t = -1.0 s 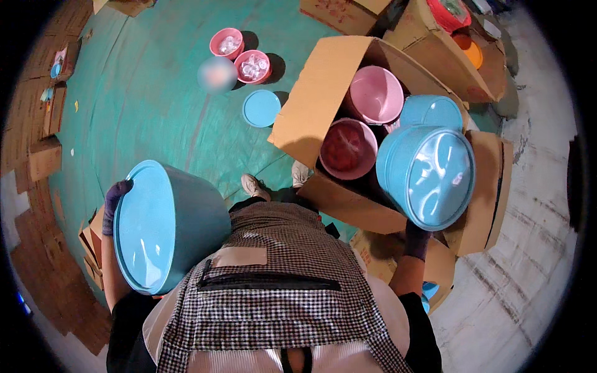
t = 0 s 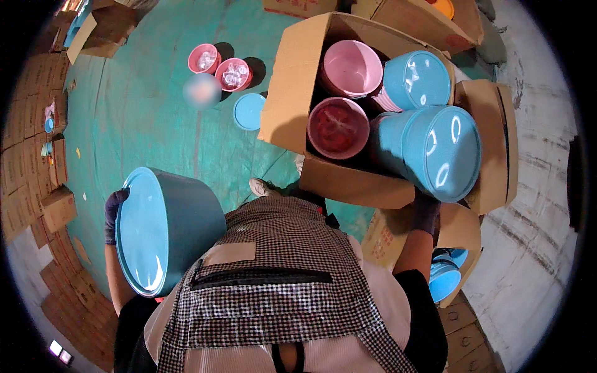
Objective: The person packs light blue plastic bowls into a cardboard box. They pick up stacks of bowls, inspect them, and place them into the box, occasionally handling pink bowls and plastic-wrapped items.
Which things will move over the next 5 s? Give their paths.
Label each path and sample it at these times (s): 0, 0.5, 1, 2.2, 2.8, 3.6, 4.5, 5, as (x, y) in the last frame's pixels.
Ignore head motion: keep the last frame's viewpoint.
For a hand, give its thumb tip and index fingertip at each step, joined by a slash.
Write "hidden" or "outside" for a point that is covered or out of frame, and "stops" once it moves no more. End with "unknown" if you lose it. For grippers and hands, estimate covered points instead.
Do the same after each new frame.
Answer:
large light blue lidded bowl: (166, 231) (162, 236) (165, 243) (168, 238) (171, 240) (176, 241) (180, 241) (186, 229)
stack of light blue lidded bowls: (442, 152) (444, 123) (431, 114) (426, 107) (426, 107) (427, 107) (456, 111) (456, 111)
left hand: (118, 197)/(120, 200) (116, 202)/(119, 202) (119, 212)/(123, 212) (123, 209)/(126, 211) (127, 212)/(131, 214) (131, 215)/(134, 217) (131, 211)/(142, 209) (134, 202)/(146, 196)
right hand: (424, 183)/(428, 171) (428, 154)/(435, 146) (418, 149)/(423, 138) (447, 131)/(442, 131) (457, 125)/(450, 126) (460, 123)/(451, 123) (447, 139)/(450, 137) (210, 183)/(204, 202)

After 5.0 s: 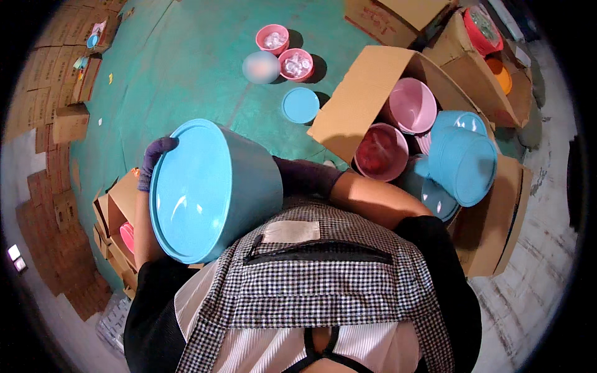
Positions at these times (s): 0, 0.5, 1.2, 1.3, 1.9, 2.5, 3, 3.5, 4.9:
large light blue lidded bowl: (213, 190) (253, 149) (325, 144) (343, 154) (466, 234) (436, 305) (395, 345) outside outside
left hand: (168, 143)/(182, 142) (187, 124)/(207, 127) (233, 97)/(239, 103) (245, 99)/(250, 105) (422, 166)/(412, 166) (435, 240)/(422, 237) (407, 290)/(397, 284) (394, 358)/(395, 351) (460, 222)/(467, 203)
right hand: (258, 155)/(241, 171) (302, 121)/(269, 129) (347, 146)/(319, 138) (360, 151)/(331, 142) (431, 223)/(420, 209) (399, 289)/(401, 277) (365, 323)/(368, 312) (356, 354)/(357, 354) (443, 312)/(452, 299)

